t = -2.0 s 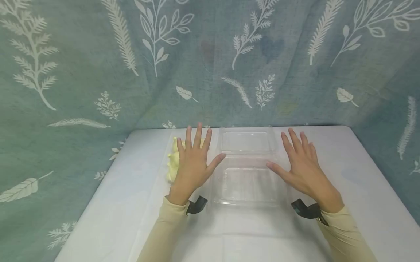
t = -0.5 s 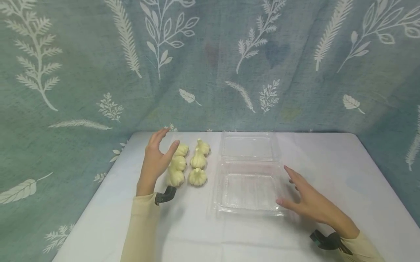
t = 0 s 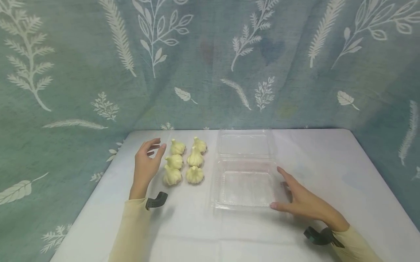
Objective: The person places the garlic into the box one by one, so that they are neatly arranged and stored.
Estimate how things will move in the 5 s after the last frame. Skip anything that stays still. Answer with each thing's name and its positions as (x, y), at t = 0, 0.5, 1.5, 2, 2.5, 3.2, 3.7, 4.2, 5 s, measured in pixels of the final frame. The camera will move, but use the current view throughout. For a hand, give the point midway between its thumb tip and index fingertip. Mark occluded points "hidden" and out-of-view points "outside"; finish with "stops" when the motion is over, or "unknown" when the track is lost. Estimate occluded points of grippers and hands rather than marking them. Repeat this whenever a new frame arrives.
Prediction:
white garlic bulb: (173, 176) (173, 176) (173, 176) (173, 175) (172, 176) (173, 173) (177, 172) (184, 171) (202, 170)
left hand: (154, 142) (145, 156) (158, 171) (160, 169) (158, 170) (159, 167) (163, 166) (169, 164) (186, 163)

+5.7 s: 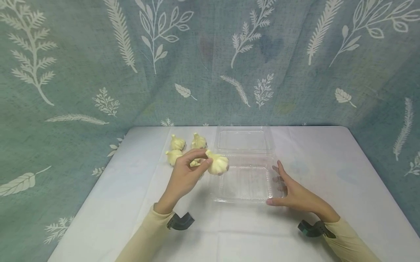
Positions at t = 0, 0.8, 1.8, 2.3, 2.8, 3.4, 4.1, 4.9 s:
white garlic bulb: (219, 164) (242, 165) (259, 171) (264, 177) (266, 183) (267, 187) (267, 190) (267, 191)
left hand: (203, 157) (228, 158) (247, 164) (252, 170) (255, 176) (256, 180) (257, 184) (258, 185)

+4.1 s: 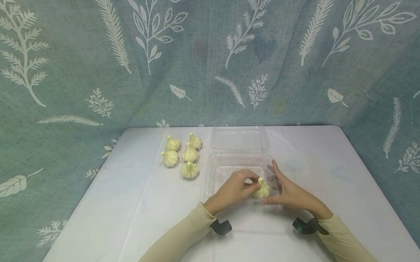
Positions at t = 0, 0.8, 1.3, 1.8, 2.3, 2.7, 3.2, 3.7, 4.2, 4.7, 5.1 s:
left hand: (252, 183) (253, 185) (252, 182) (241, 169) (220, 153) (207, 145) (192, 137) (188, 135) (184, 133) (179, 131) (169, 129)

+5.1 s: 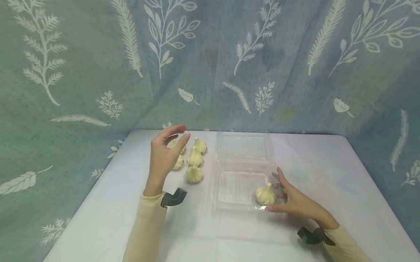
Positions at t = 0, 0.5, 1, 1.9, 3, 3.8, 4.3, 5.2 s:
white garlic bulb: (178, 162) (178, 162) (178, 162) (175, 161) (174, 161) (173, 159) (176, 158) (190, 158)
left hand: (179, 131) (154, 130) (156, 147) (164, 160) (165, 162) (163, 159) (166, 158) (179, 157)

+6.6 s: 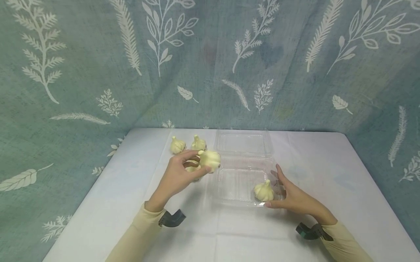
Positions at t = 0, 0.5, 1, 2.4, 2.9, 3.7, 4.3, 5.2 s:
white garlic bulb: (210, 161) (221, 165) (229, 169) (241, 182) (242, 186) (244, 190) stops
left hand: (199, 160) (211, 165) (219, 170) (232, 182) (234, 186) (236, 190) stops

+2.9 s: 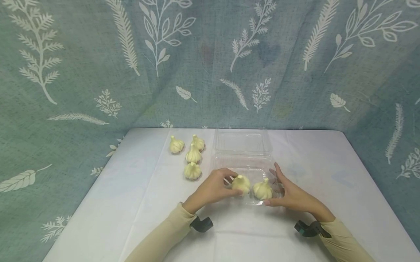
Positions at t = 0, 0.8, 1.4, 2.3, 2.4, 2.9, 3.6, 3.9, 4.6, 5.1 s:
left hand: (233, 185) (234, 189) (234, 190) (235, 189) (235, 188) (231, 178) (217, 157) (210, 151) (181, 132) (162, 124)

